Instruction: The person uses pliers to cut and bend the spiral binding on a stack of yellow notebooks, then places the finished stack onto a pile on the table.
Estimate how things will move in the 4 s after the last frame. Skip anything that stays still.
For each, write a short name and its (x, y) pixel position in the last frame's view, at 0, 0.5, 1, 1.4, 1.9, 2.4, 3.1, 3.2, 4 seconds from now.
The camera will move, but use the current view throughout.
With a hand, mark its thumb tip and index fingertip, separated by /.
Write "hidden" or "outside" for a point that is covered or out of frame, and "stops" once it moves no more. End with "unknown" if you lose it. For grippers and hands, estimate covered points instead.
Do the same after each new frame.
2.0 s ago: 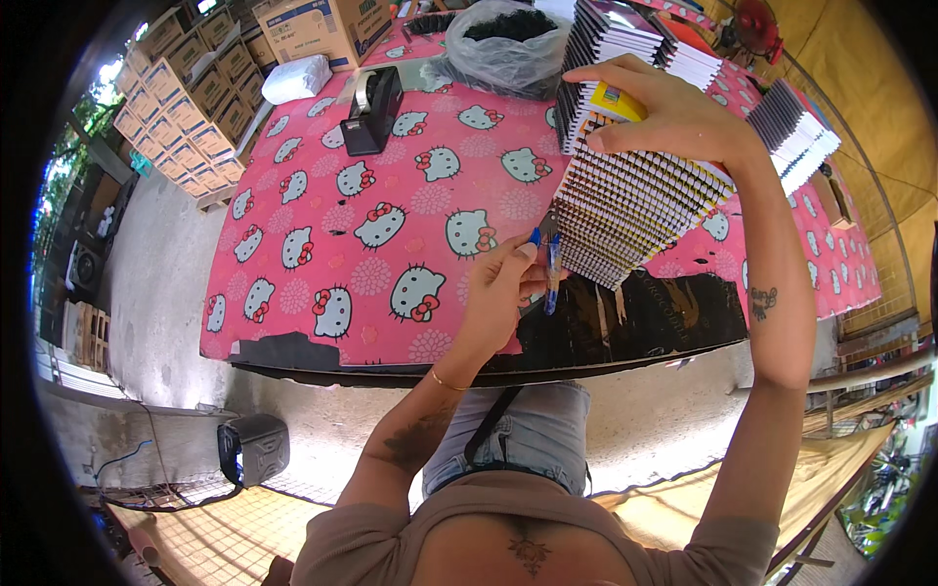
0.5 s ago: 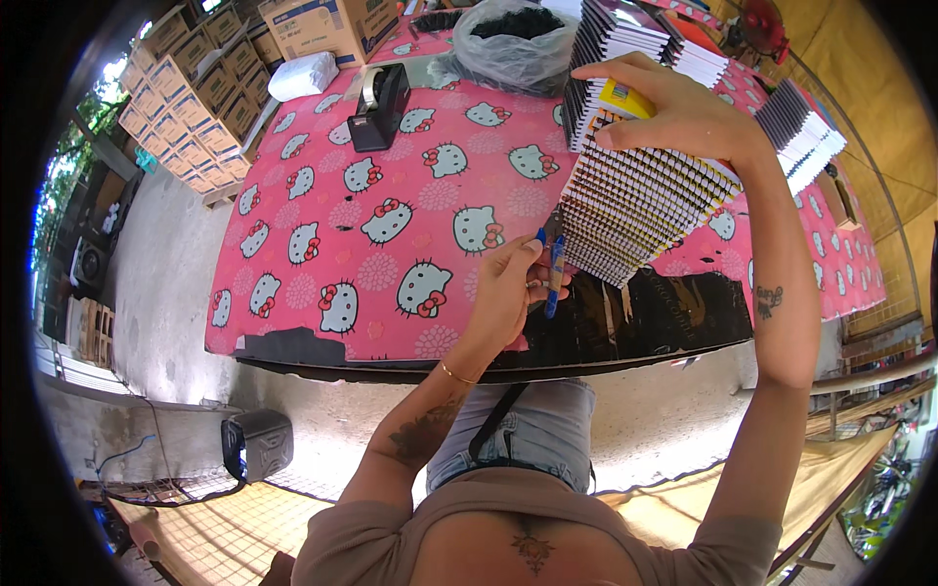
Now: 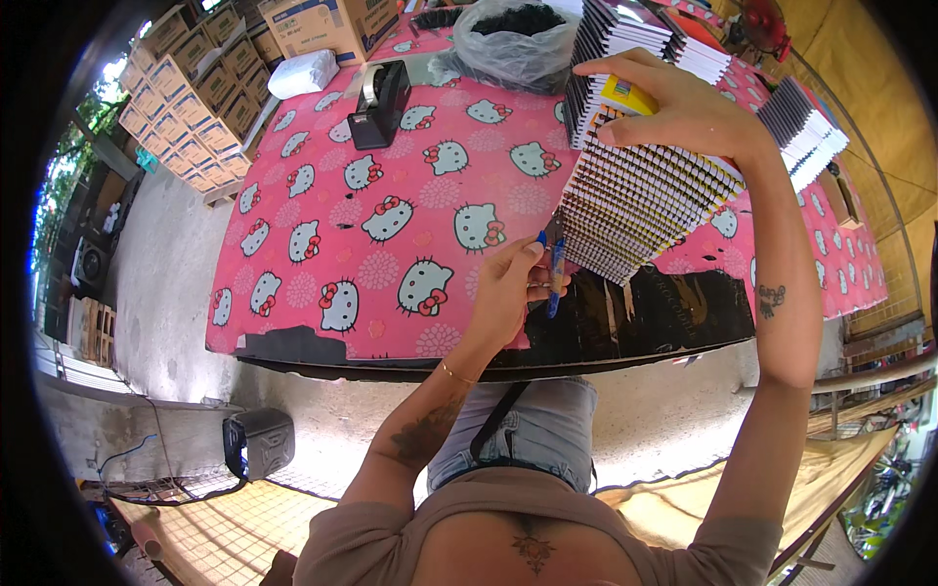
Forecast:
blue-handled pliers: (554, 261) (552, 263) (541, 256) (550, 264) (545, 269) (545, 269) (531, 265) (535, 271) (536, 275)
left hand: (534, 246)/(552, 241) (533, 251)/(549, 245) (538, 256)/(546, 251) (531, 252)/(547, 249) (527, 253)/(545, 256) (528, 256)/(542, 251) (532, 266)/(531, 263) stops

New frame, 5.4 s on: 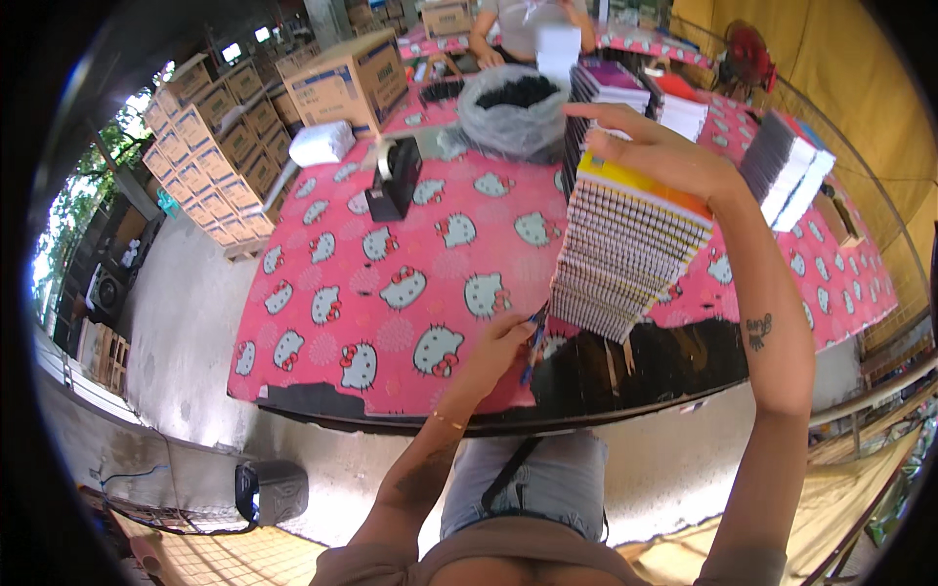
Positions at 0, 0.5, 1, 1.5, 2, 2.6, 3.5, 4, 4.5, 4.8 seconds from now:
blue-handled pliers: (535, 335) (501, 316) (499, 310) (488, 318) (539, 339) (541, 338) (536, 336) stops
stack of yellow spiral notebooks: (626, 242) (831, 158) (831, 158) (831, 158) (627, 246) stops
left hand: (528, 325)/(539, 324) (484, 310)/(505, 310) (480, 306)/(500, 308) (464, 317)/(483, 310) (522, 329)/(536, 329) (526, 323)/(537, 330) (526, 322)/(534, 333) (524, 322)/(534, 331) (541, 331)/(535, 330) (525, 320)/(534, 331)
right hand: (606, 138)/(585, 111) (903, 147)/(706, 267) unknown

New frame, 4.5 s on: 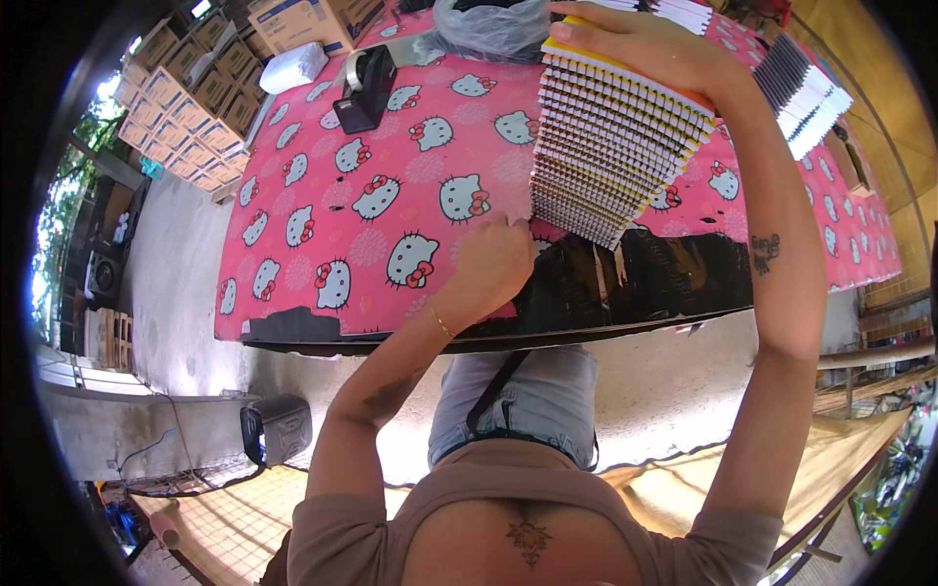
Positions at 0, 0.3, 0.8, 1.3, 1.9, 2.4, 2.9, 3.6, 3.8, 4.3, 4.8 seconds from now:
blue-handled pliers: (521, 247) (521, 248) (520, 248) (517, 243) (465, 215) (426, 195) (426, 194) (416, 198) stops
stack of yellow spiral notebooks: (614, 138) (619, 138) (619, 139) (618, 136) (609, 144) (609, 144) (609, 144) (609, 144) (599, 124) (610, 132) (724, 126)
left hand: (527, 235)/(521, 234) (510, 223)/(520, 235) (518, 233)/(515, 239) (518, 224)/(517, 236) (478, 208)/(480, 202) (429, 200)/(424, 177) (429, 202)/(424, 179) (541, 248)/(543, 238) (536, 219)/(543, 222) (544, 212)/(554, 205) (655, 158)/(663, 173)
right hand: (571, 25)/(584, 5) (575, 24)/(583, 4) (578, 25)/(584, 4) (568, 33)/(572, 6) (773, 61)/(739, 52) (688, 217)/(706, 202) (690, 217)/(707, 205) (669, 152)/(649, 155) (613, 148)/(587, 156) (631, 151)/(598, 166) (725, 162)/(699, 162)

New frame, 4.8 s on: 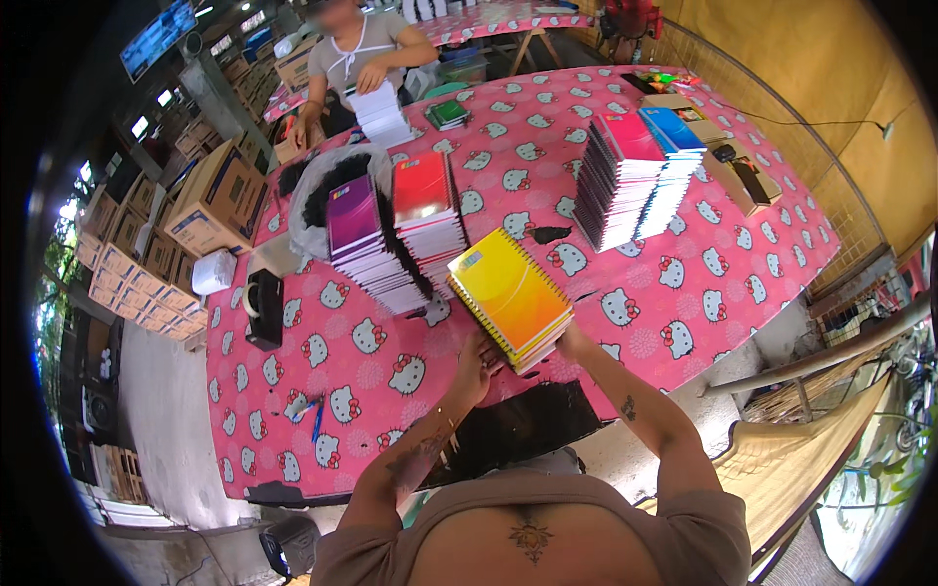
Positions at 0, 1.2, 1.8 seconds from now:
stack of yellow spiral notebooks: (510, 303) (555, 189) (568, 183)
left hand: (477, 330)/(495, 332) (520, 220)/(533, 226) (536, 201)/(564, 201)
right hand: (551, 301)/(530, 305) (591, 239)/(580, 236) (688, 214)/(685, 215)

